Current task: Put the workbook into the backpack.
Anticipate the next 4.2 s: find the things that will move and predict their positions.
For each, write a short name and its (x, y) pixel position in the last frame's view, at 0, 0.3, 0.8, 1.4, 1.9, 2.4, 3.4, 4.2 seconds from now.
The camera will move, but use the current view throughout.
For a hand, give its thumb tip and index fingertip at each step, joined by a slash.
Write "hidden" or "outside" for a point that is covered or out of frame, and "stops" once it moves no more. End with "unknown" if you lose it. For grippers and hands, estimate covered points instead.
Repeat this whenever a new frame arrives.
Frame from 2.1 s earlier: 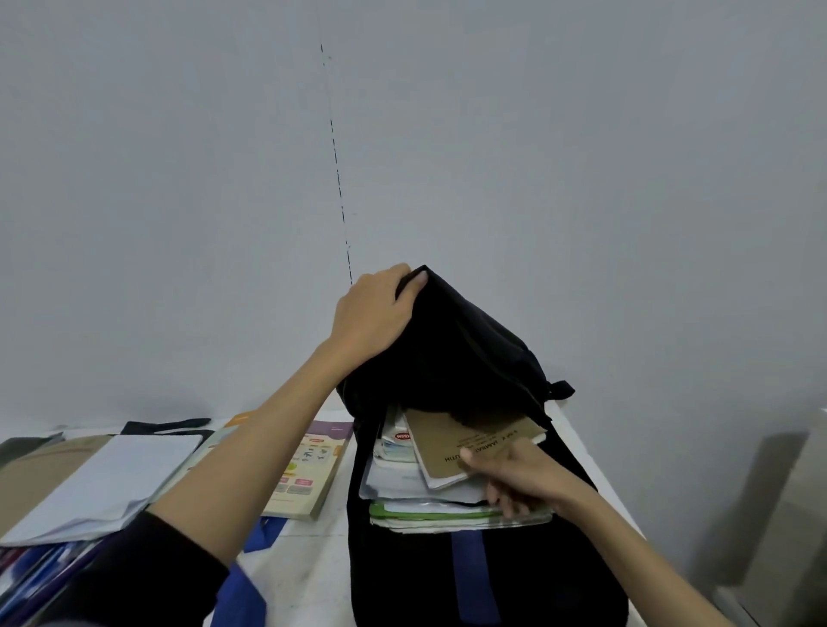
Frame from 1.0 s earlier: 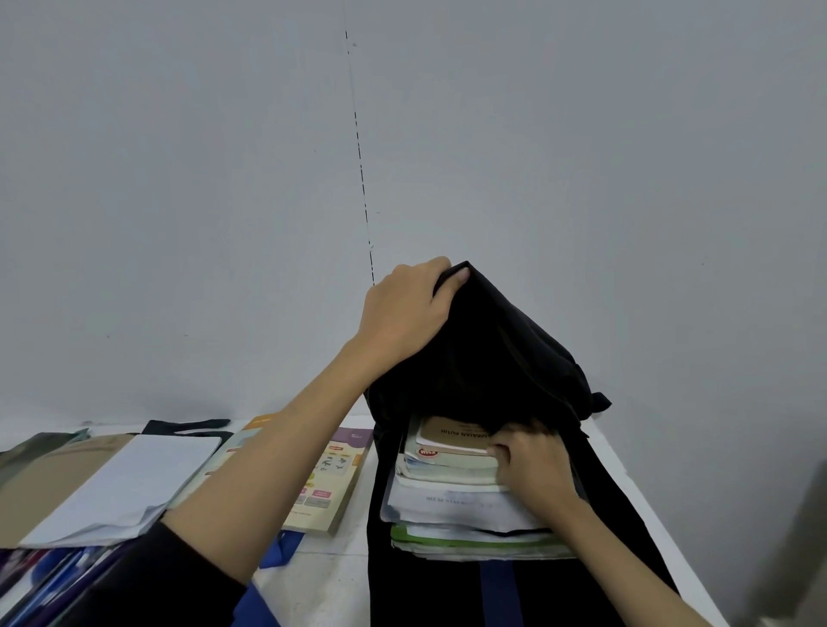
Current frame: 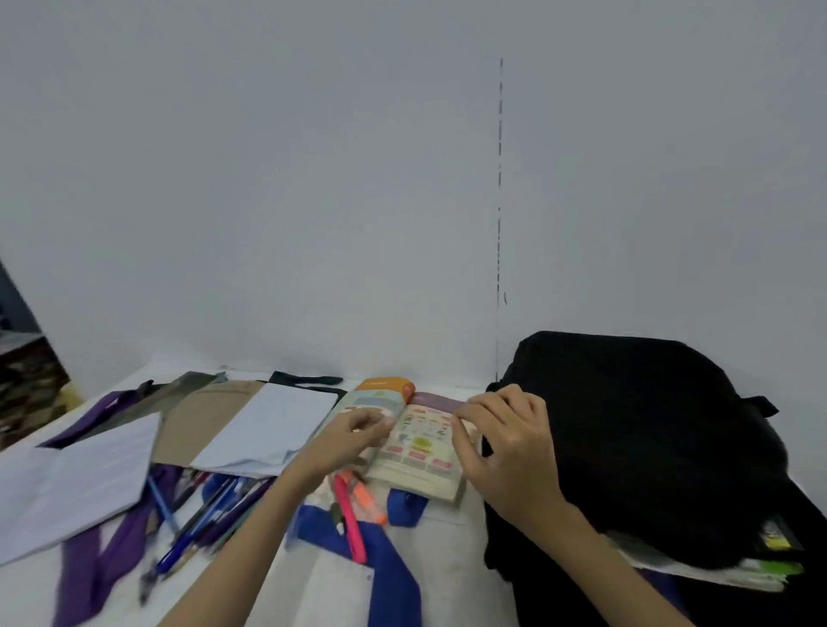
black backpack: (640, 465) (640, 465) (640, 465) (640, 465) (640, 465) (640, 465) (640, 465) (638, 569)
brown exercise book: (236, 424) (236, 424) (208, 422) (216, 384) (259, 398) (258, 416) (312, 373) (662, 467)
left hand: (392, 417)/(393, 427) (204, 458)/(212, 461) (196, 438)/(193, 441) (214, 383)/(217, 383) (213, 399)/(223, 391) (232, 435)/(246, 421) (251, 370)/(280, 354) (518, 373)/(529, 336)
right hand: (459, 413)/(461, 417) (299, 436)/(299, 438) (268, 431)/(275, 442) (290, 431)/(302, 431) (288, 413)/(290, 417) (284, 417)/(288, 415) (364, 336)/(368, 342) (742, 448)/(726, 448)

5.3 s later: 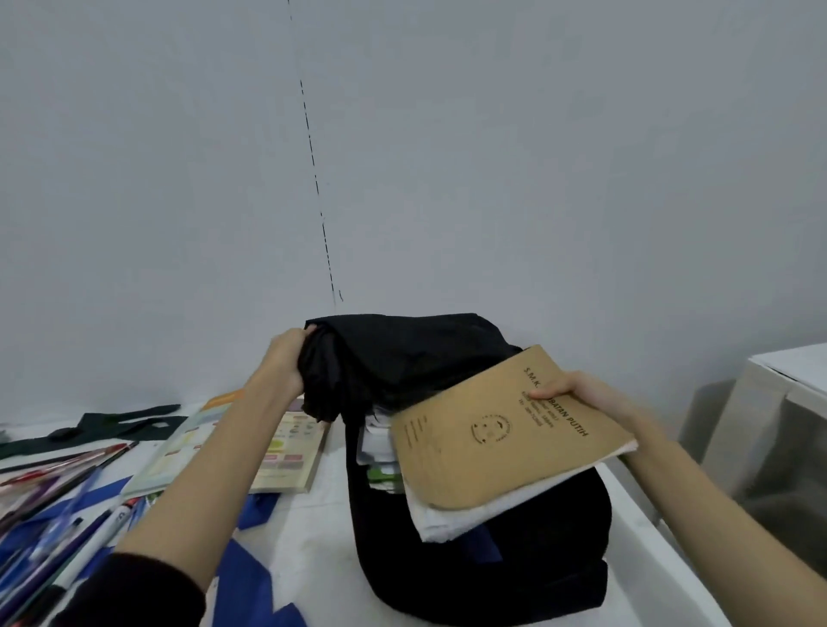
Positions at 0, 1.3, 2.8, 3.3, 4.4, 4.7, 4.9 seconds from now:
black backpack: (465, 465) (450, 334) (435, 347) outside stops
brown exercise book: (504, 437) (434, 385) (415, 368) hidden hidden hidden hidden
left hand: (317, 336)/(324, 335) (428, 180)/(396, 210) (417, 218)/(384, 250) (211, 396)/(227, 400) outside outside outside
right hand: (528, 404)/(514, 401) (429, 412)/(423, 383) (447, 362)/(450, 376) (255, 377)/(266, 391) outside outside outside

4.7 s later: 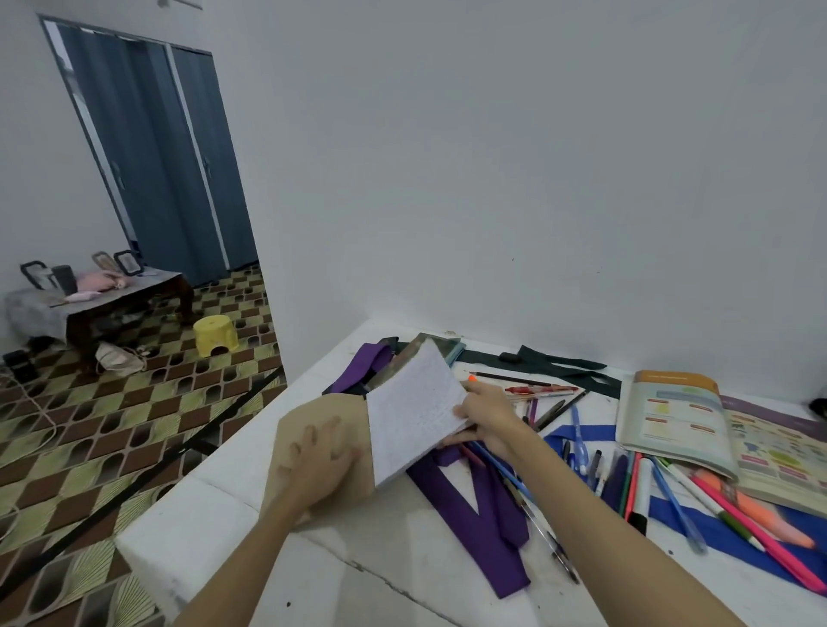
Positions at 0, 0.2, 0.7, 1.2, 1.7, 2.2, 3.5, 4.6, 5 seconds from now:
black backpack: (818, 408) (818, 408) (818, 408) (818, 408) (818, 408) (818, 408) outside outside outside
brown exercise book: (371, 433) (432, 354) (631, 352) outside outside outside outside outside outside
left hand: (353, 435)/(333, 412) (321, 392)/(311, 403) (506, 344)/(543, 367) (757, 442)/(780, 402) (805, 539)/(759, 464) outside outside outside outside
right hand: (461, 416)/(443, 395) (504, 370)/(498, 340) (696, 390)/(685, 350) outside outside outside outside outside outside

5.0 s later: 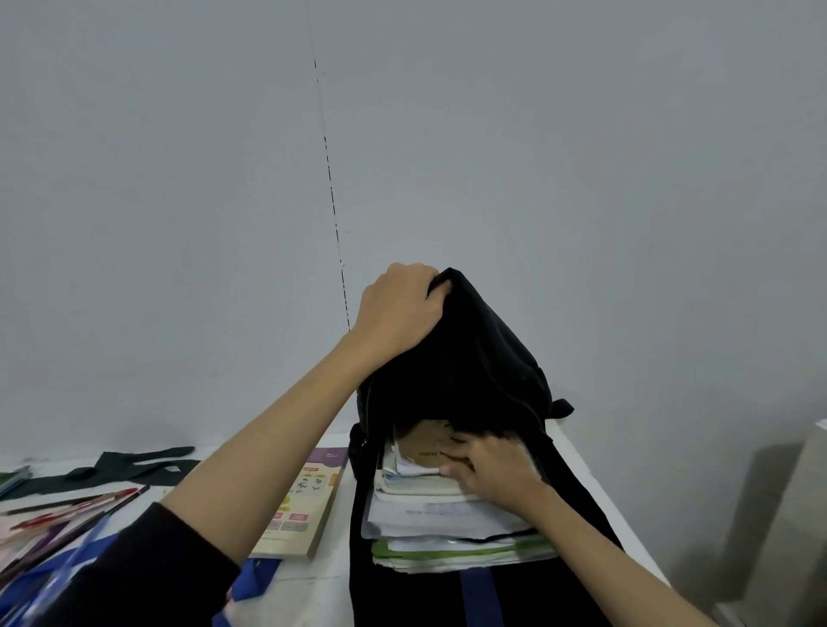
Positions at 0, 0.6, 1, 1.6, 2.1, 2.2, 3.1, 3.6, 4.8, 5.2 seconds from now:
black backpack: (465, 427) (460, 420) (460, 410) (463, 419) (461, 434) (461, 435) (362, 480) stops
brown exercise book: (439, 445) (433, 437) (428, 432) (429, 433) (427, 437) (422, 441) hidden hidden hidden hidden
Matematik workbook: (300, 504) (300, 504) (300, 504) (300, 504) (300, 504) (300, 504) (208, 491) (209, 489) (191, 464) (196, 454)
left hand: (445, 273)/(421, 301) (449, 275)/(426, 303) (453, 273)/(430, 301) (452, 281)/(428, 310) (439, 289)/(418, 317) (424, 297)/(406, 327) (172, 531)/(173, 533) (204, 521)/(220, 497) (230, 487)/(240, 471) (219, 448)/(249, 435)
right hand: (438, 463)/(437, 444) (441, 452)/(443, 429) (442, 436)/(450, 439) (435, 432)/(445, 431) (461, 440)/(463, 440) (455, 443)/(459, 452) (250, 508)/(250, 490) (268, 460)/(256, 484) (251, 446)/(272, 414) (270, 462)/(264, 438)

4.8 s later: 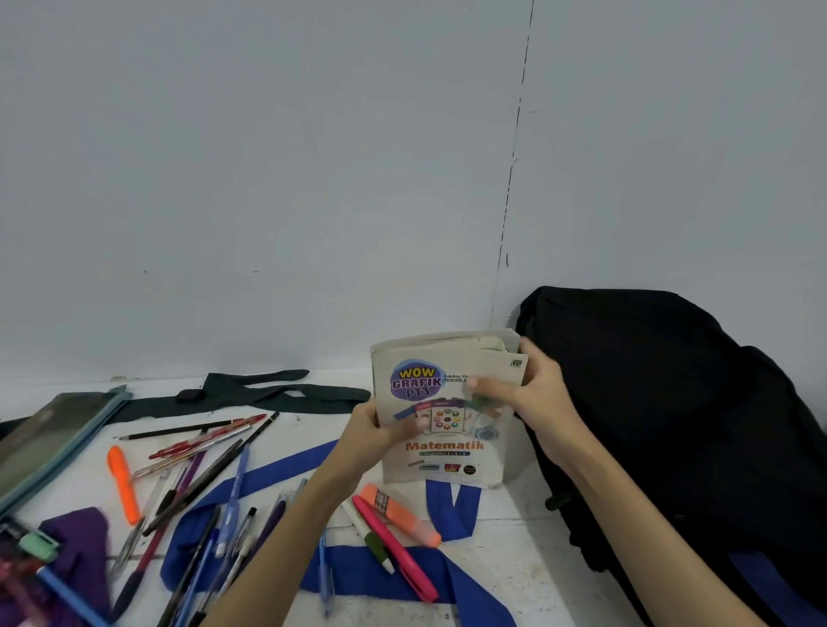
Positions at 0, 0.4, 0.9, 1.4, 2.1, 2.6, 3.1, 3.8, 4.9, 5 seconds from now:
black backpack: (678, 440) (678, 440) (774, 518) (741, 510) (806, 412) (805, 380) (806, 393) (812, 388) outside (826, 528)
Matematik workbook: (446, 411) (551, 418) outside outside outside outside (753, 391) (758, 384) hidden hidden
left hand: (425, 424)/(424, 406) (454, 389)/(492, 375) (768, 546)/(754, 489) (639, 420)/(627, 456) outside/(764, 180) outside/(783, 170) outside/(802, 164) outside/(808, 172) outside/(804, 386) (769, 489)/(799, 428)
right hand: (467, 384)/(482, 346) (526, 408)/(506, 378) outside outside (798, 400)/(775, 386) (700, 417)/(738, 457) (681, 385)/(653, 362) (638, 372)/(624, 356) outside outside

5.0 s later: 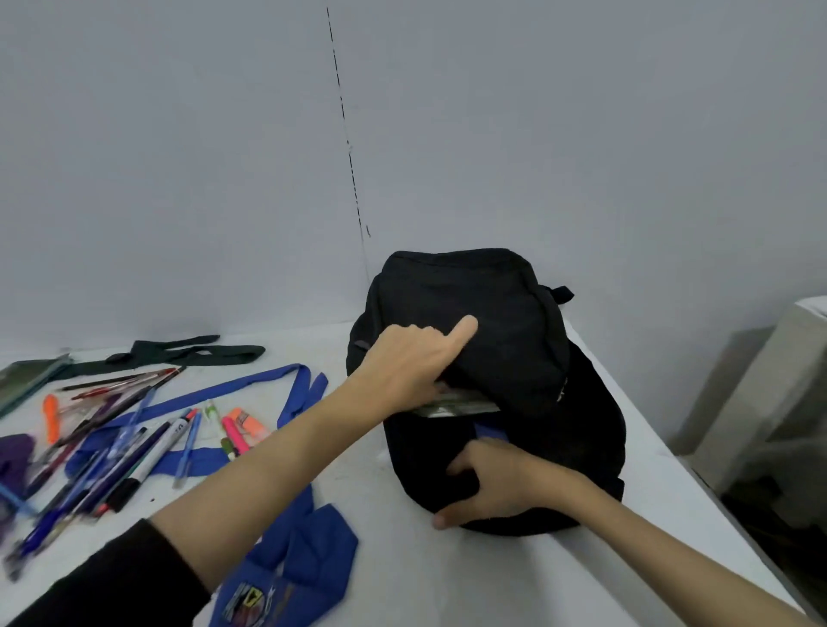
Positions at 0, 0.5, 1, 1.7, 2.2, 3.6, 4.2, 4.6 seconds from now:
black backpack: (485, 388) (486, 394) (485, 391) (478, 349) (471, 349) (482, 384) (480, 390) (489, 385)
left hand: (456, 367)/(464, 319) (428, 362)/(443, 351) (488, 442)/(492, 439) (545, 276)/(553, 279) (539, 283)/(550, 278) (580, 452)/(582, 448) (513, 461)/(526, 468) (434, 458)/(444, 463)
right hand: (426, 511)/(476, 490) (521, 377)/(533, 344) (552, 455)/(551, 446) (546, 309)/(534, 304) (563, 287)/(553, 295) (611, 431)/(593, 428) (595, 467)/(561, 422) (554, 442)/(556, 421)

